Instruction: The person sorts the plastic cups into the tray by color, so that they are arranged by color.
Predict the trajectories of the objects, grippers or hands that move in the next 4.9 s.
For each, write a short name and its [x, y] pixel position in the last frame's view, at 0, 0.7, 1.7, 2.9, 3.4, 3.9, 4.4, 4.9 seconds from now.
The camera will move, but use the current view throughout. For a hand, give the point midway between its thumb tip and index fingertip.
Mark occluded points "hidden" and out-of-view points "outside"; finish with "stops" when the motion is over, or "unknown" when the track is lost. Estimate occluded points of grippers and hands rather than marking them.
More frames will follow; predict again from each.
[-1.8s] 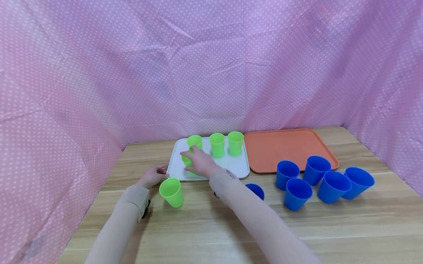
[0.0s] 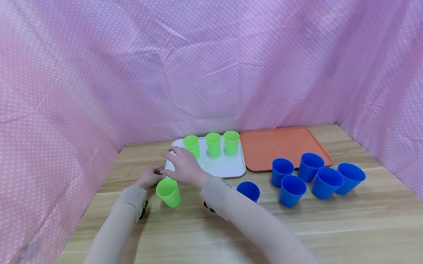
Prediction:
green plastic cup: [169, 193] [169, 193] [169, 193] [170, 195] [175, 199] [184, 183] [208, 156] [214, 159]
right hand: [159, 164] [151, 190] [152, 206] [160, 203] [166, 207] [179, 194] [202, 161] [209, 162]

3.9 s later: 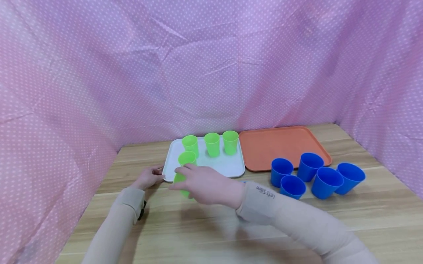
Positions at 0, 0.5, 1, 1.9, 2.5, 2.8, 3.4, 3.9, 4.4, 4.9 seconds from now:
green plastic cup: [182, 184] [206, 156] [213, 159] stops
right hand: [178, 195] [201, 162] [207, 162] [204, 166] [204, 164] [203, 161] [210, 156] [224, 161] [230, 169] [231, 183]

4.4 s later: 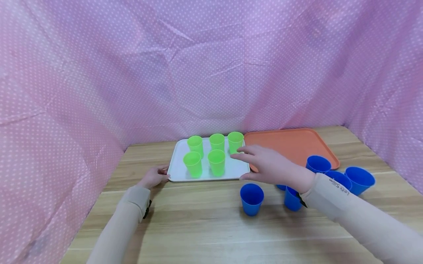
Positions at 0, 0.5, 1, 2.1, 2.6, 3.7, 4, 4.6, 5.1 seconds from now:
blue plastic cup: [252, 199] [252, 199] [252, 199] [250, 201] [249, 201] [250, 191] [253, 173] [263, 133] [266, 130]
right hand: [235, 170] [236, 184] [236, 199] [242, 207] [241, 206] [242, 197] [247, 178] [258, 134] [263, 129]

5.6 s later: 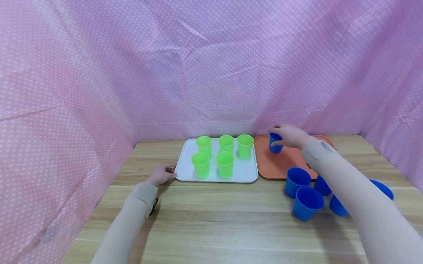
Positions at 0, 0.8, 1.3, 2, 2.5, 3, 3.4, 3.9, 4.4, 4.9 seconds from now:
right hand: [271, 139] [265, 142] [264, 142] [268, 134] [279, 127] [289, 131] [307, 135] [340, 150] [367, 173] [373, 192]

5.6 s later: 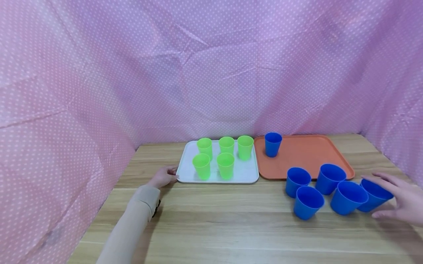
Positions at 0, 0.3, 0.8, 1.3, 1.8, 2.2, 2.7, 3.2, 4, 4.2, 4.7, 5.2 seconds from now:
blue plastic cup: [374, 195] [374, 195] [371, 193] [370, 192] [372, 181] [363, 161] [347, 149] [318, 137] [295, 133] [292, 135] [291, 144] [294, 146]
right hand: [371, 197] [367, 198] [361, 194] [363, 195] [368, 184] [363, 164] [346, 151] [318, 134] [292, 129] [289, 131] [287, 138] [289, 140]

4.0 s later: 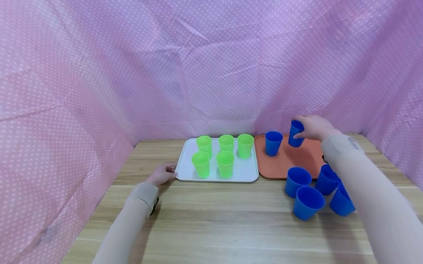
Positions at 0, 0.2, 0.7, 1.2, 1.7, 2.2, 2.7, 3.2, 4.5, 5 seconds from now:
blue plastic cup: [297, 133] [294, 135] [292, 143] stops
right hand: [294, 129] [291, 131] [288, 137] [290, 140] [291, 139] [296, 130] [306, 129] [317, 134] [343, 179] [344, 191]

